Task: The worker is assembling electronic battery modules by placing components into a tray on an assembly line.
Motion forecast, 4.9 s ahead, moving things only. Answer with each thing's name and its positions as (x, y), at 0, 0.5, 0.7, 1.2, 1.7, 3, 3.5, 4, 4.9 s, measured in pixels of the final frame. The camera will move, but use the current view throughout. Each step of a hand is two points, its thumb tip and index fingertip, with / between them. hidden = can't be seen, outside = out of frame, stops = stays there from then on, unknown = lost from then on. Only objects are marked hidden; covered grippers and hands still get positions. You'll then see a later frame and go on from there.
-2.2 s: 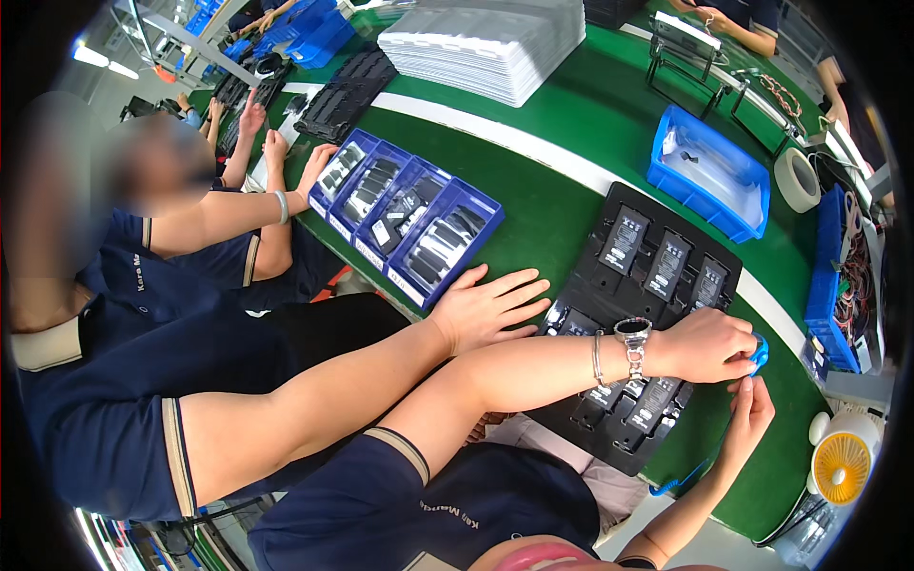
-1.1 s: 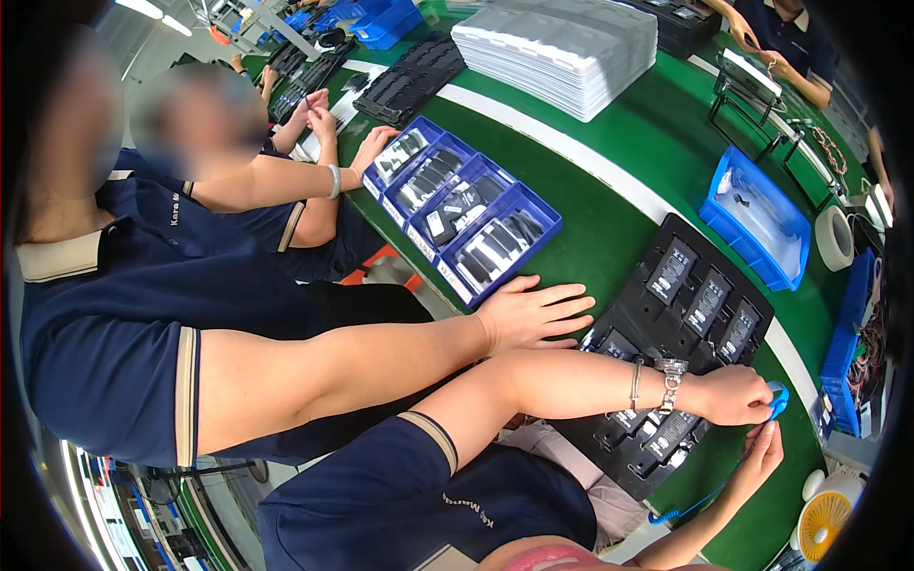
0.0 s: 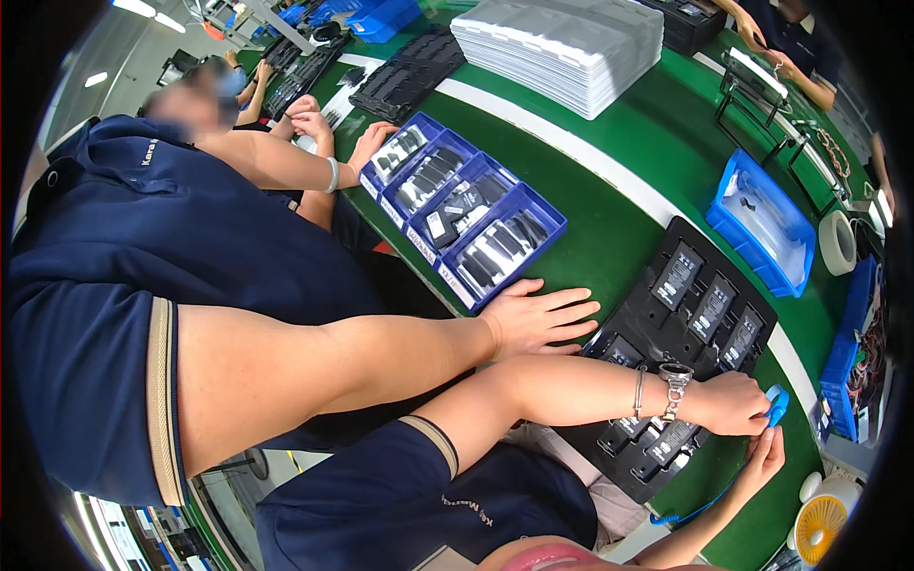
blue anti-static wrist strap with cord: (777, 407) (776, 408) (776, 407) (780, 402) (780, 406) (781, 416) (782, 413) (784, 413) (778, 381)
left hand: (756, 424)/(738, 421) (755, 425)/(737, 424) (755, 424)/(737, 424) (757, 418)/(742, 418) (758, 421)/(745, 421) (762, 420)/(752, 422) (759, 417)/(753, 420) (765, 417)/(756, 414) (762, 383)/(752, 390)
right hand: (771, 428)/(758, 448) (770, 430)/(758, 449) (772, 428)/(760, 444) (767, 425)/(758, 438) (766, 428)/(759, 439) (755, 429)/(753, 436) (757, 425)/(756, 432) (758, 427)/(758, 429) (772, 409)/(769, 414)

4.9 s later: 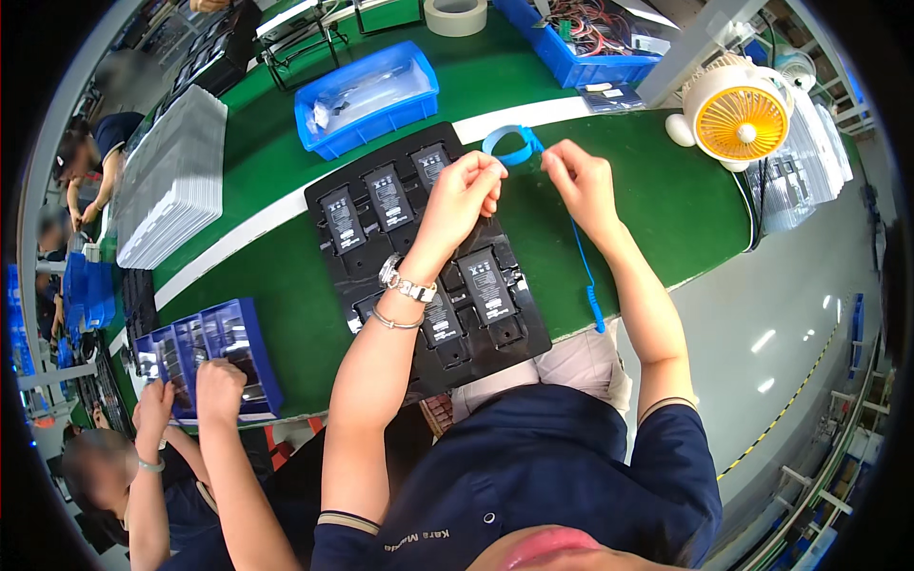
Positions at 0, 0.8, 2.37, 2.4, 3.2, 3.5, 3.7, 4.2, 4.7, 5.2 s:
blue anti-static wrist strap with cord: (513, 146) (529, 134) (641, 166) (579, 168) (707, 188) (578, 139) (674, 178) (691, 178) (626, 138) (675, 124)
left hand: (498, 167)/(504, 179) (504, 170)/(512, 179) (526, 161)/(530, 171) (523, 161)/(528, 171) (518, 174)/(522, 178) stops
right hand: (542, 161)/(549, 166) (580, 135)/(564, 141) (644, 122)/(629, 112) (628, 120)/(615, 114) (627, 130)/(616, 117) (603, 123)/(599, 119) (648, 118)/(621, 110) (620, 125)/(612, 107) (619, 111)/(595, 110) (649, 121)/(632, 101)

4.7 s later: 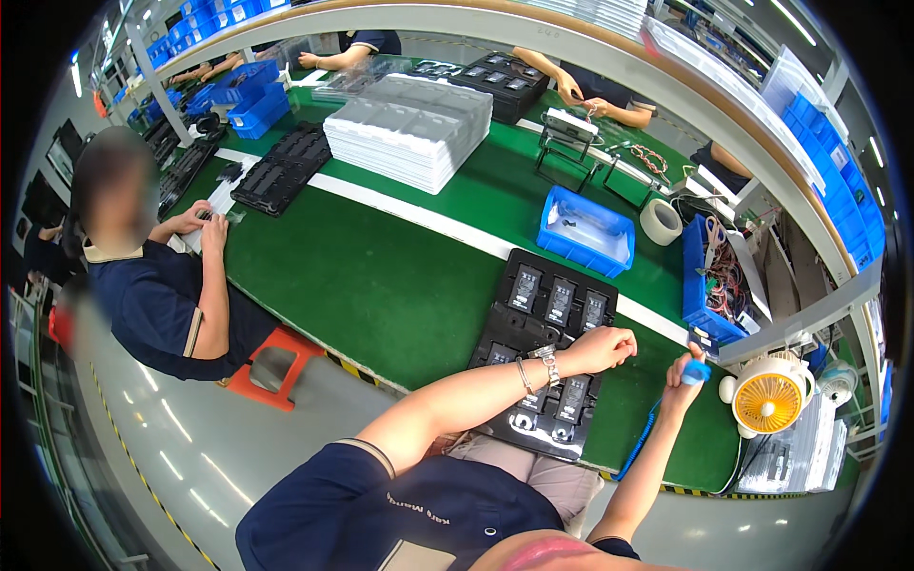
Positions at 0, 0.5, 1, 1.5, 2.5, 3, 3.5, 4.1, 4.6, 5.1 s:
blue anti-static wrist strap with cord: (695, 373) (730, 380) (680, 364) (737, 390) (721, 373) (671, 346) (686, 349) (704, 354) (720, 366) (711, 373)
right hand: (704, 354)/(691, 344) (717, 369)/(715, 352) (706, 358)/(699, 347) (713, 369)/(715, 352) (716, 377)/(709, 360) (695, 357)/(694, 347) (708, 364)/(700, 352) (698, 357)/(698, 346) (702, 356)/(703, 342) (698, 353)/(697, 336)

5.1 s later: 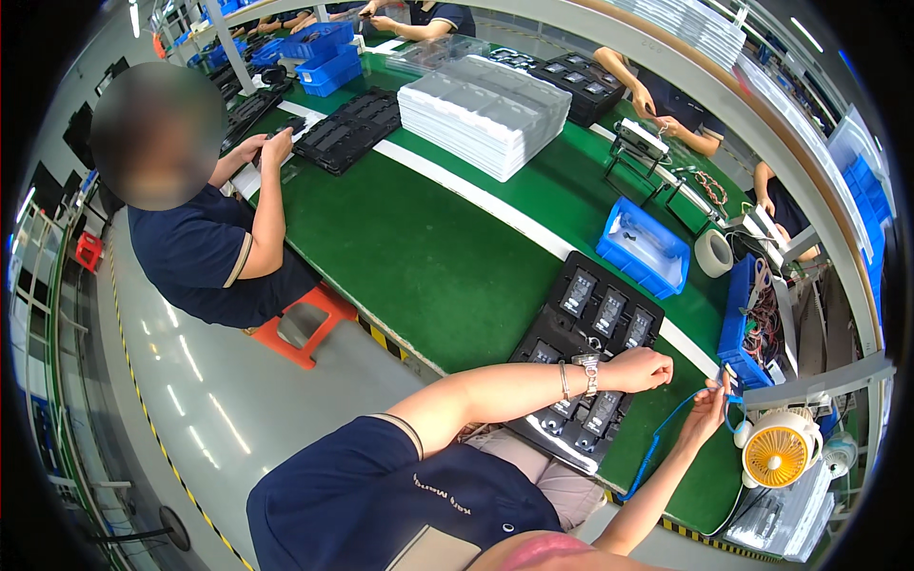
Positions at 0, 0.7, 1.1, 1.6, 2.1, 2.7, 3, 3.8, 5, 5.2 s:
blue anti-static wrist strap with cord: (731, 413) (680, 378) (682, 373) (676, 362) (666, 398) (649, 399) (651, 405) (654, 384) (654, 366) (653, 367)
left hand: (663, 379)/(661, 382) (673, 376)/(663, 377) (675, 373)/(668, 371) (666, 390)/(672, 373) (657, 408)/(658, 396) (643, 407)/(648, 394) (641, 412)/(646, 397) (652, 396)/(642, 386) (660, 372)/(652, 367) (658, 372)/(650, 368)
right hand: (723, 390)/(725, 373) (684, 382)/(686, 378) (677, 384)/(679, 389) (673, 388)/(669, 397) (680, 402)/(673, 415) (659, 410)/(655, 420) (664, 416)/(660, 426) (657, 391)/(654, 405) (664, 377)/(645, 398) (662, 379)/(641, 398)

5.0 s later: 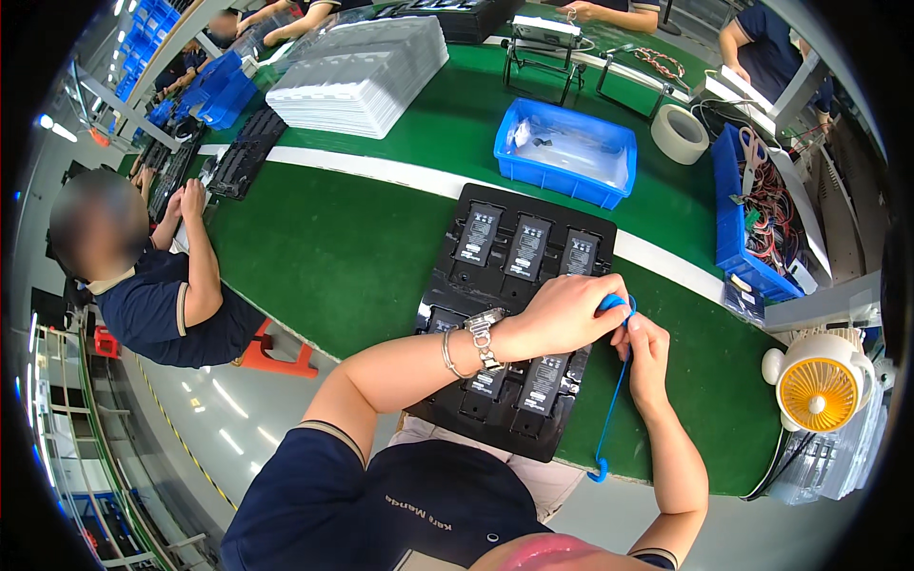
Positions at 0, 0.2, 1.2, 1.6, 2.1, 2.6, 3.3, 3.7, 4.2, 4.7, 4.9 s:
blue anti-static wrist strap with cord: (618, 304) (617, 305) (632, 291) stops
left hand: (625, 311)/(615, 306) (623, 312)/(613, 308) (635, 324)/(634, 311) (630, 307)/(634, 307) (621, 303)/(631, 301) (622, 307)/(620, 311) stops

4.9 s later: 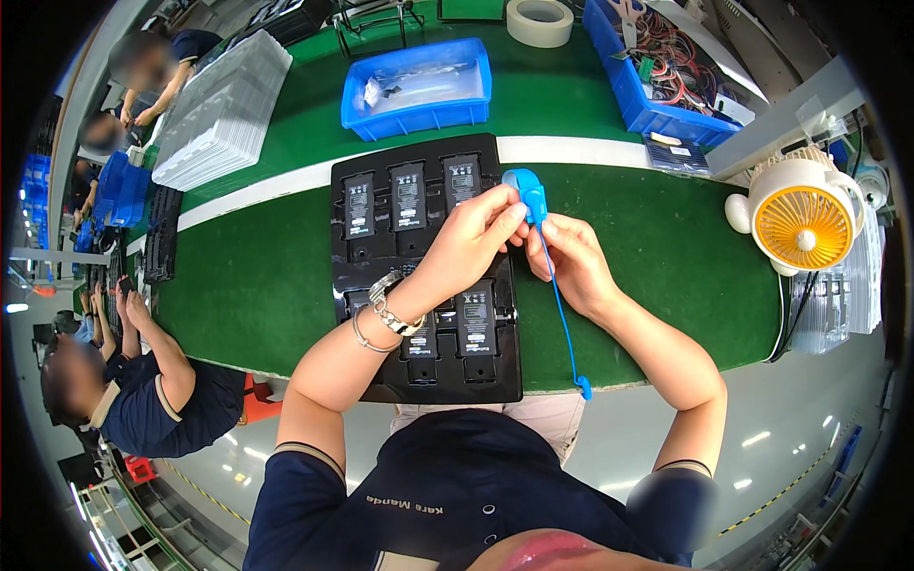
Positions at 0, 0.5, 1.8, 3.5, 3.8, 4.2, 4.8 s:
left hand: (524, 209)/(523, 223) (523, 208)/(524, 224) (525, 219)/(527, 222) (521, 226)/(525, 219) stops

